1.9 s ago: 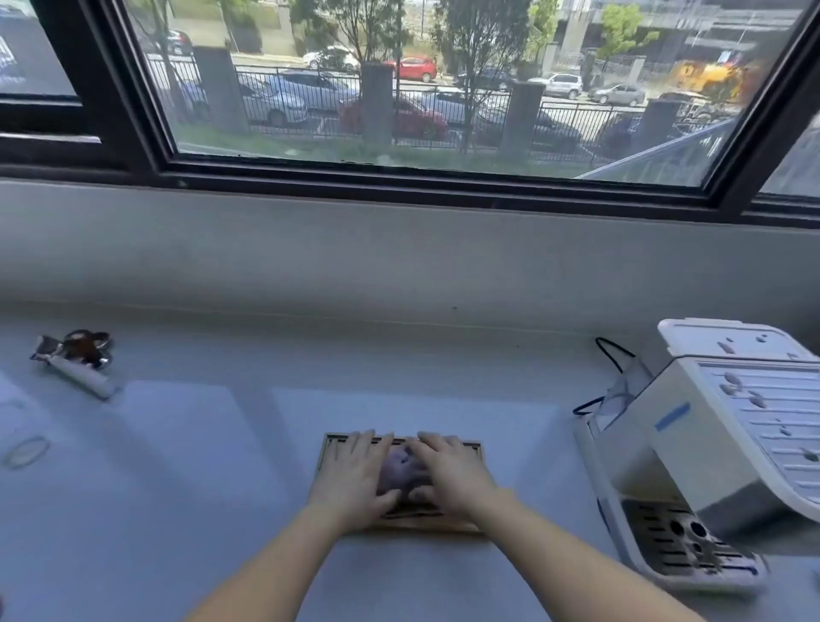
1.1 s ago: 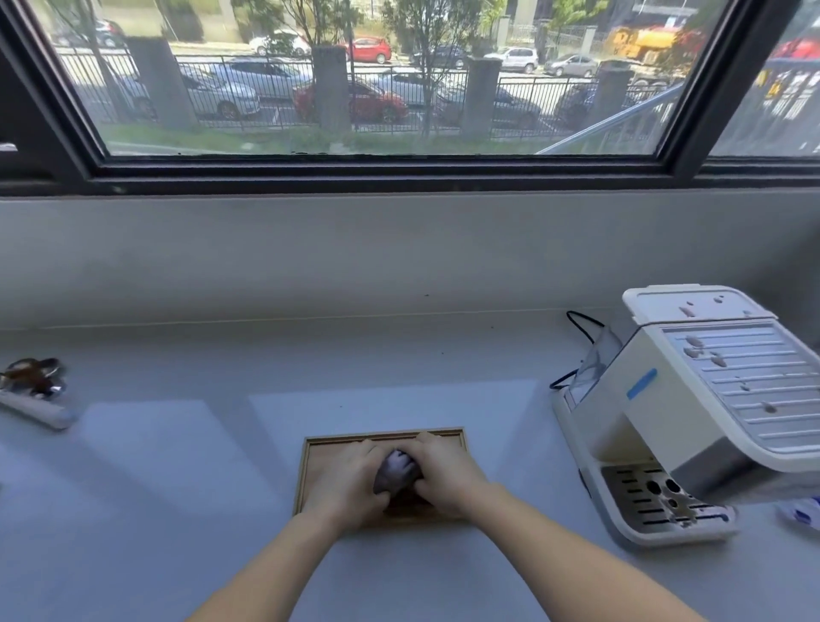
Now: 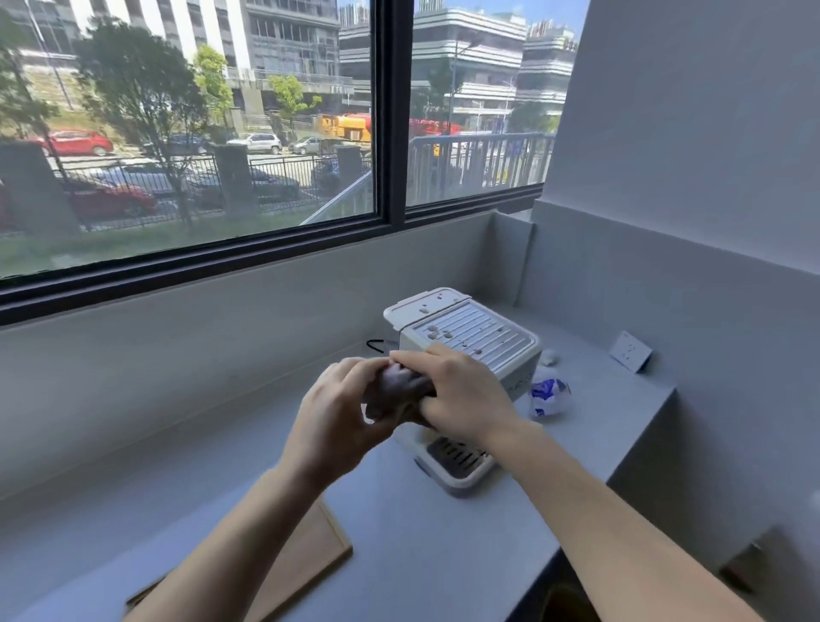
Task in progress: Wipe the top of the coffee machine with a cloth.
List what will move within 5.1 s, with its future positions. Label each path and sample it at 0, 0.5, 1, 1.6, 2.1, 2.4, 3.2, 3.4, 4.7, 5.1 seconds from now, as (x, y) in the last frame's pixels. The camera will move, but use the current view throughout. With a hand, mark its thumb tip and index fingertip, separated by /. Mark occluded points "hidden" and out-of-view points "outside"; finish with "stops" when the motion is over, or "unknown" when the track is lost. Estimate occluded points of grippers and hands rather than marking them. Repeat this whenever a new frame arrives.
gray-purple cloth: (397, 391) (522, 313) (524, 327) (518, 340) (497, 325) (500, 339) (490, 348) (482, 336) (483, 321) (471, 313)
left hand: (396, 414)/(390, 365) (521, 330)/(512, 293) (525, 350)/(498, 321) (500, 381)/(496, 366) (502, 386)/(499, 364) (501, 387)/(498, 366) (495, 382)/(496, 364) (491, 386)/(495, 364) (488, 357)/(486, 359) (483, 359)/(482, 360)
right hand: (418, 395)/(390, 353) (541, 317)/(511, 283) (532, 334)/(503, 306) (513, 348)/(505, 333) (494, 331)/(485, 319) (501, 347)/(485, 332) (490, 353)/(472, 337) (482, 344)/(466, 331) (484, 328)/(473, 317) (469, 319)/(457, 308)

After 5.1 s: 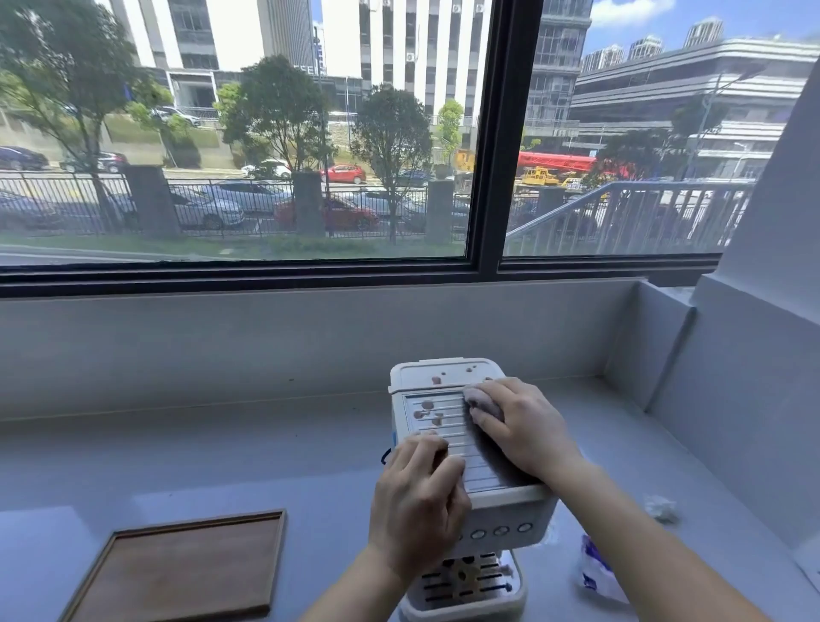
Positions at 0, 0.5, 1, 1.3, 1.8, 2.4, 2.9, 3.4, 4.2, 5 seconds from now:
gray-purple cloth: (482, 403) (464, 409) (447, 399) (478, 395) (435, 416) (435, 397) (468, 419) (441, 405) (458, 388) (459, 384)
left hand: (451, 470)/(451, 471) (446, 474)/(447, 476) (446, 470)/(447, 473) (445, 470)/(446, 474) (442, 473)/(442, 478) (440, 471)/(445, 476) (475, 454)/(472, 417) (435, 408)/(440, 391) (451, 384)/(446, 376) (448, 381)/(448, 374)
right hand: (473, 410)/(469, 391) (457, 416)/(444, 399) (442, 402)/(433, 388) (473, 397)/(469, 388) (430, 423)/(422, 407) (429, 404)/(423, 384) (506, 428)/(504, 421) (475, 440)/(491, 400) stops

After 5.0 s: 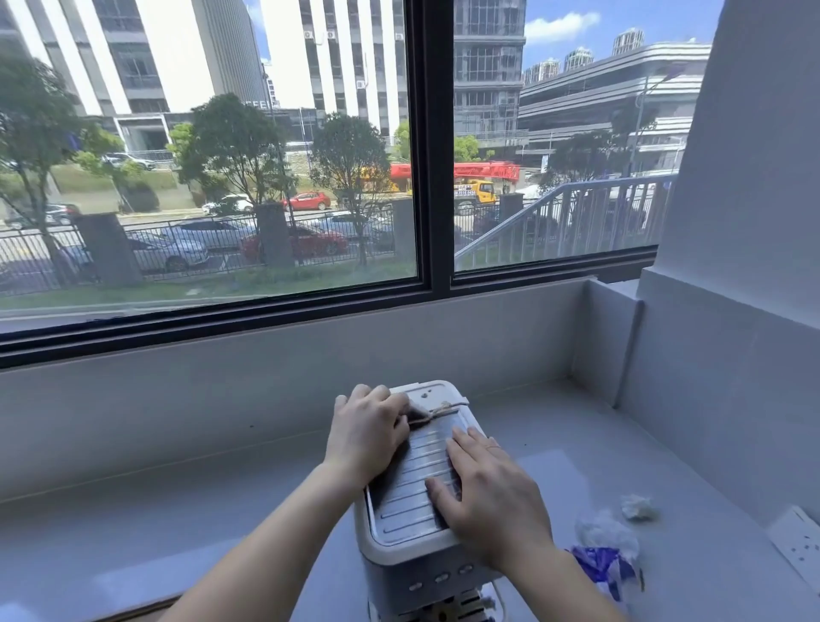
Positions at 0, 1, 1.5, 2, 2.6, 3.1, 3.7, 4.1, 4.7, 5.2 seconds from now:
gray-purple cloth: (414, 412) (477, 399) (399, 397) (392, 452) (412, 499) (447, 456) (456, 452) (478, 501) (496, 523) outside
left hand: (401, 411)/(402, 403) (478, 387)/(476, 386) (393, 392)/(404, 390) (382, 454)/(394, 447) (381, 467)/(381, 433) (415, 501)/(401, 454) (416, 505)/(401, 464) (409, 509)/(399, 484) (408, 508)/(400, 475) (398, 558)/(365, 501)
right hand: (430, 473)/(445, 426) (432, 474)/(442, 422) (432, 475)/(445, 431) (452, 457)/(447, 427) (391, 520)/(383, 466) (435, 469)/(431, 441) (446, 460)/(444, 432) (467, 507)/(471, 476) (482, 534)/(494, 493) outside/(531, 611)

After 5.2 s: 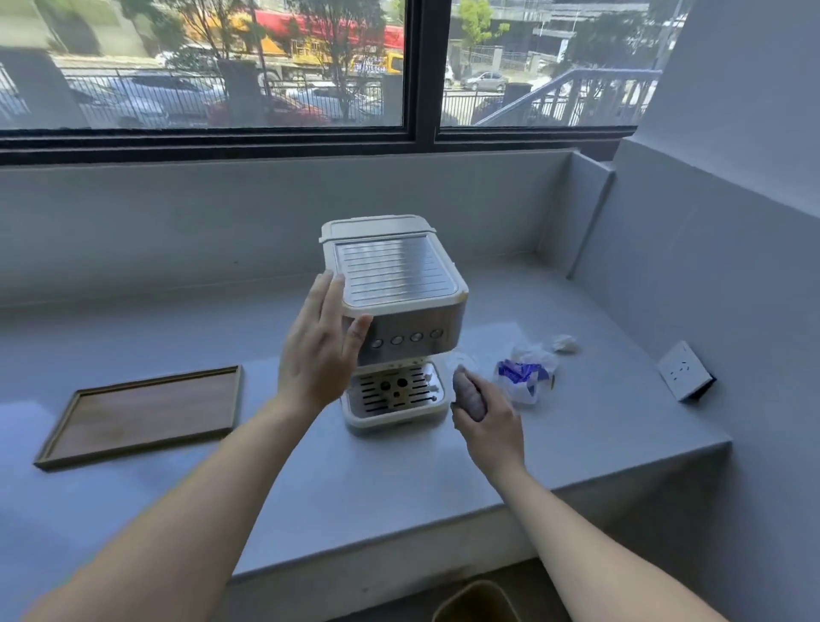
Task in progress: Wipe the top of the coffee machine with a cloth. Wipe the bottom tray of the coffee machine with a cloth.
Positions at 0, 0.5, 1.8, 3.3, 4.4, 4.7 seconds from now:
gray-purple cloth: (468, 394) (459, 436) (421, 403) (406, 408) (370, 408) (372, 412)
left hand: (363, 311)/(339, 278) (370, 429)/(339, 398) (360, 431)/(339, 397) stops
right hand: (457, 412)/(463, 376) (457, 452)/(450, 416) (420, 420)/(416, 394) (410, 412)/(395, 393) (363, 397)/(357, 390) (368, 406)/(359, 399)

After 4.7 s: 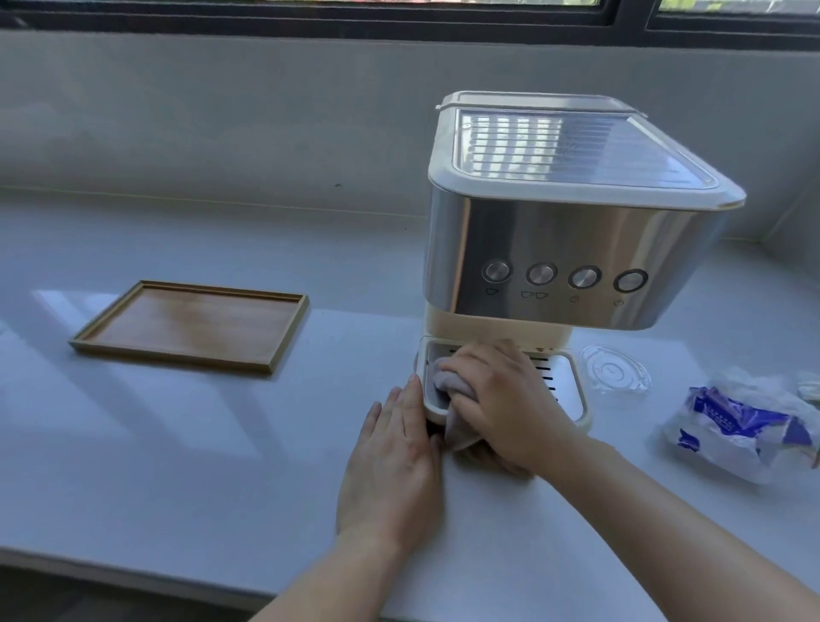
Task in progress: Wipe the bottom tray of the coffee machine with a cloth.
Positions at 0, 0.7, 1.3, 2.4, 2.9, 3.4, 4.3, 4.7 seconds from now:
gray-purple cloth: (456, 404) (519, 409) (519, 394) (550, 350) (509, 359) (506, 353) (528, 358) (476, 378)
right hand: (451, 393)/(440, 379) (516, 367)/(509, 343) (523, 411)/(518, 380) (553, 360)/(557, 353) (509, 362)/(512, 360) (506, 360)/(508, 357) (535, 365)/(529, 359) (483, 390)/(473, 378)

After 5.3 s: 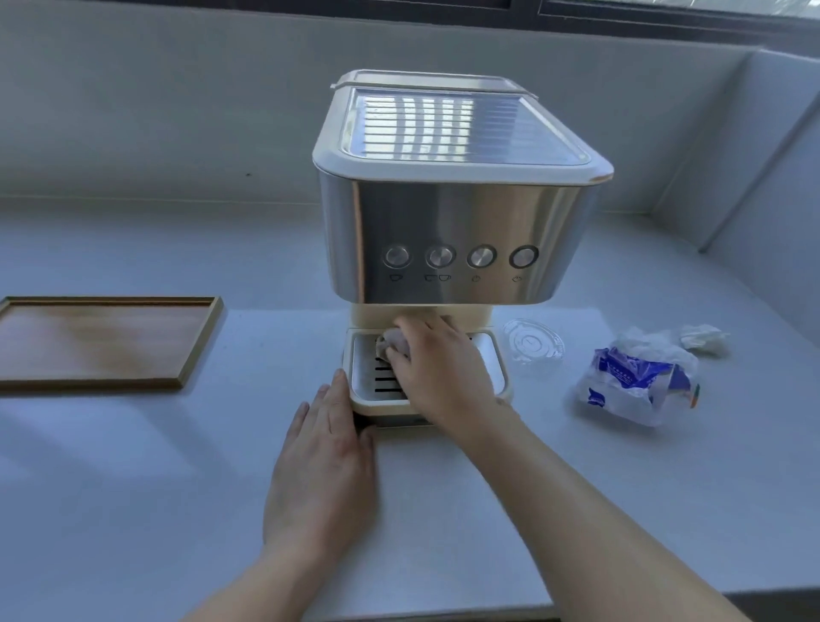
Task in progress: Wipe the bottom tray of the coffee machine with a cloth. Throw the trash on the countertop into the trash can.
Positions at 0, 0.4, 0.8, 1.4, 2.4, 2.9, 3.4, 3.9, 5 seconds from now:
gray-purple cloth: (395, 344) (479, 355) (509, 370) (464, 446) (322, 497) (18, 484) outside outside outside
left hand: (358, 428)/(334, 369) (359, 424)/(335, 369) (360, 423)/(334, 368) (356, 421)/(331, 367) (331, 521)/(343, 438) (32, 509)/(28, 487) outside outside (5, 460)/(39, 395)
right hand: (393, 348)/(399, 340) (479, 360)/(474, 344) (510, 378)/(506, 356) (474, 462)/(476, 437) (353, 514)/(326, 465) (123, 484)/(81, 444) (27, 475)/(2, 445) (26, 493)/(20, 450) (92, 468)/(134, 396)

